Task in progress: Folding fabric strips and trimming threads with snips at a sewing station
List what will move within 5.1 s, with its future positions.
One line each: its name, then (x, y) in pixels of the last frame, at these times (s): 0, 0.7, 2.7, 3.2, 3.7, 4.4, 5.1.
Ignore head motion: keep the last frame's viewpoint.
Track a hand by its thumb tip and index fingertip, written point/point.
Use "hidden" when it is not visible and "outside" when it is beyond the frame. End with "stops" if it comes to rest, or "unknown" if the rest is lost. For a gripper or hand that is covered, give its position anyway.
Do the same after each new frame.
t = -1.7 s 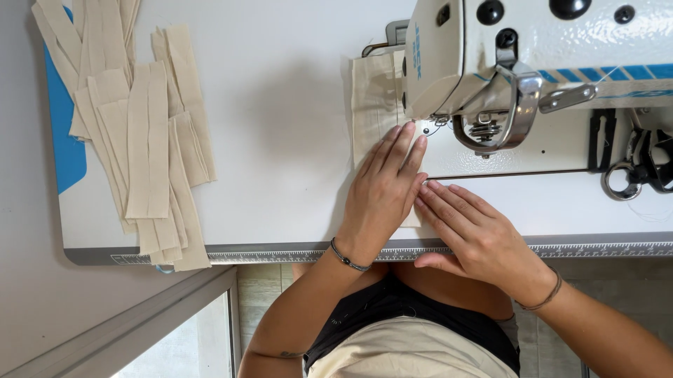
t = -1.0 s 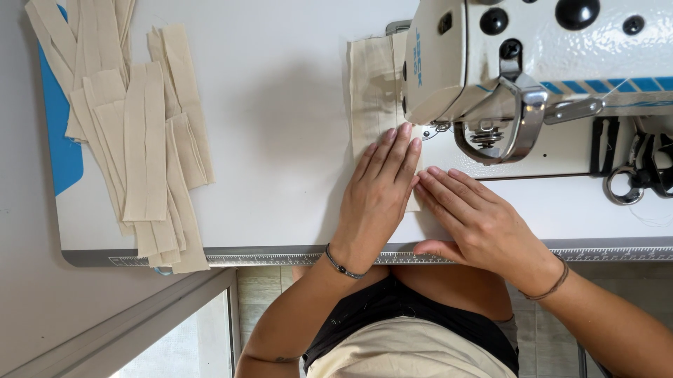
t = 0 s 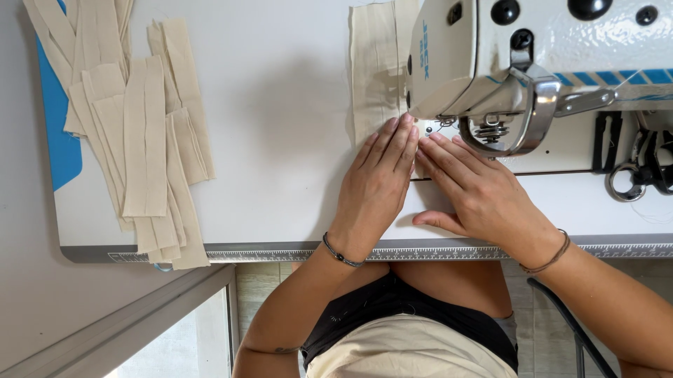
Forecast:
cream fabric strip: (383, 90) (383, 70) (378, 41) (384, 47) (381, 45) (377, 30) (307, 162)
black thread snips: (607, 140) (607, 140) (607, 140) (607, 140) (607, 140) (552, 143) (433, 179)
left hand: (411, 161)/(416, 126) (417, 173)/(413, 140) (428, 154)/(409, 119) (429, 159)/(413, 118) (401, 142)/(413, 118) (403, 123)/(412, 103) (372, 163)/(380, 162)

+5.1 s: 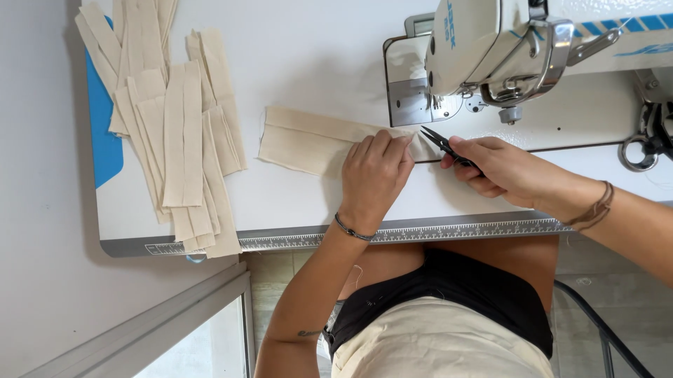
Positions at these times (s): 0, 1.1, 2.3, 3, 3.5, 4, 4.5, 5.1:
cream fabric strip: (334, 146) (397, 166) (418, 191) (430, 188) (431, 186) (430, 185) (425, 187) (410, 164)
black thread snips: (454, 151) (572, 142) stops
left hand: (395, 144)/(403, 143) (387, 246)/(401, 238) (422, 215)/(411, 207) (431, 211)/(409, 157) (429, 209)/(407, 158) (430, 216)/(406, 173) (428, 204)/(399, 167) (430, 182)/(416, 147)
right hand: (452, 135)/(447, 168) (493, 172)/(502, 131) (497, 234)/(540, 190) (451, 231)/(484, 168) (477, 217)/(528, 161) (443, 184)/(468, 126) (439, 198)/(467, 136) (454, 221)/(457, 214)

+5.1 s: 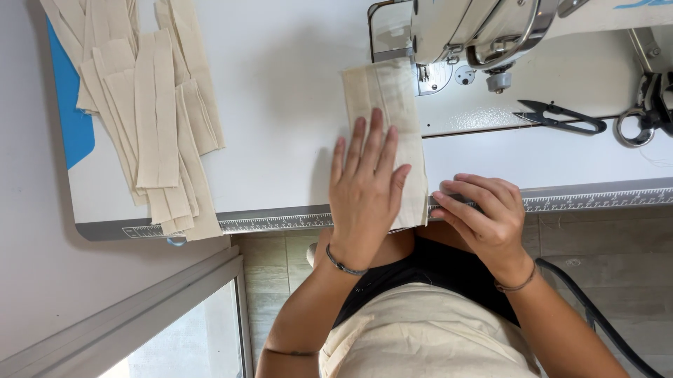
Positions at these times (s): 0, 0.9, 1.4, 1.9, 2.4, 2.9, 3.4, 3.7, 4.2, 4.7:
black thread snips: (560, 117) (560, 117) (560, 117) (560, 117) (560, 117) (560, 117) (559, 120) (521, 183) (418, 226) (410, 226)
left hand: (409, 164)/(396, 127) (422, 173)/(411, 130) (422, 169)/(412, 127) (433, 174)/(412, 124) (438, 174)/(417, 117) (436, 169)/(416, 115) (369, 235)/(368, 230) (383, 242)/(380, 229) (379, 239)/(402, 244) (374, 232)/(398, 237)
right hand: (434, 205)/(437, 197) (626, 235)/(622, 229) (431, 214)/(434, 220) (505, 244)/(527, 230) (423, 248)/(427, 247) (402, 251)/(415, 237) (558, 141)/(575, 115) (527, 191)/(517, 170) (420, 223)/(450, 247) (408, 220)/(441, 244)

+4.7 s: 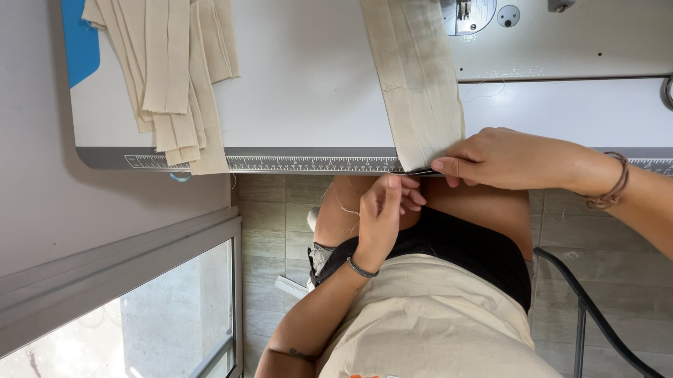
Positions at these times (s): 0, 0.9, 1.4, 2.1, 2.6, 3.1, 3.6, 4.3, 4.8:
cream fabric strip: (416, 80) (416, 80) (416, 80) (416, 80) (405, 84) (404, 85) (408, 60) (411, 72) (435, 82)
black thread snips: (433, 171) (433, 166) (431, 169) (434, 169) (433, 171) (433, 170) (477, 130) (489, 179) (635, 94)
left hand: (393, 177)/(416, 187) (404, 177)/(402, 177) (406, 183)/(410, 181) (410, 184)/(415, 180) (414, 183)/(413, 187) (413, 185)/(414, 190) (331, 153)/(331, 158) (305, 121)/(322, 90) (427, 134)/(430, 117)
right hand: (432, 165)/(462, 194) (427, 161)/(477, 177) (427, 162)/(478, 172) (424, 169)/(480, 174) (426, 169)/(480, 174) (428, 163)/(479, 174) (476, 140)/(469, 125) (486, 192)/(476, 160) (442, 157)/(452, 127)

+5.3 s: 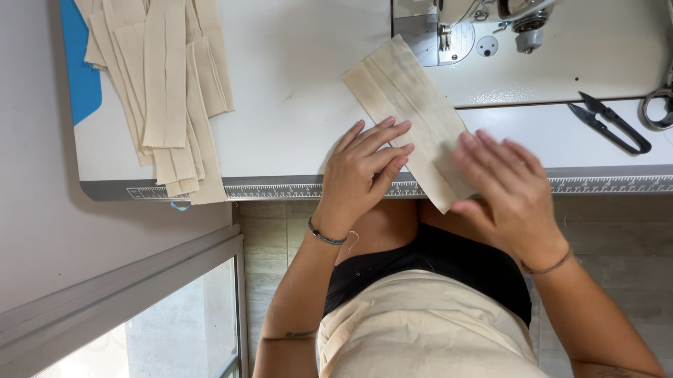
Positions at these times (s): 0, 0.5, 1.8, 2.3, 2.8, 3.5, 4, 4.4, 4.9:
cream fabric strip: (414, 123) (423, 124) (419, 142) (415, 124) (414, 130) (430, 143) (454, 141) (436, 143) (444, 146)
left hand: (407, 158)/(412, 152) (421, 159)/(409, 147) (417, 159)/(415, 123) (420, 142)/(407, 91) (424, 153)/(407, 93) (445, 134)/(424, 124) (441, 112)/(425, 99) (433, 122)/(424, 107) (437, 121)/(428, 91)
right hand: (449, 210)/(455, 163) (415, 213)/(428, 180) (437, 143)/(461, 80) (449, 184)/(478, 176) (473, 190)/(500, 149) (439, 188)/(457, 184) (482, 189)/(500, 161) (440, 195)/(437, 169) (489, 109)/(488, 101)

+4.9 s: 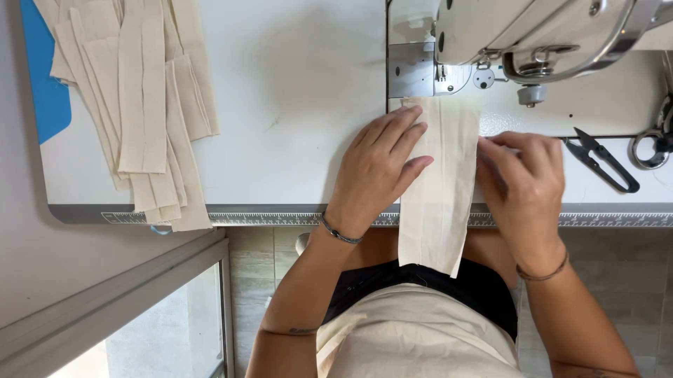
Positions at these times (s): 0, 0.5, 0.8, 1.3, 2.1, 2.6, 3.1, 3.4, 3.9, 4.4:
cream fabric strip: (437, 184) (425, 177) stops
left hand: (430, 155)/(421, 125) (422, 147)/(425, 128) (428, 149)/(421, 118) (430, 150)/(427, 123) (429, 148)/(423, 112) (426, 150)/(422, 113) (426, 148)/(426, 109) (423, 148)/(426, 118) (425, 147)/(425, 113) (425, 148)/(424, 110)
right hand: (484, 147)/(483, 140) (437, 158)/(435, 118) (435, 154)/(427, 113) (455, 155)/(440, 106) (431, 146)/(430, 116) (434, 143)/(428, 113) (437, 141)/(438, 108) (437, 138)/(442, 110) stops

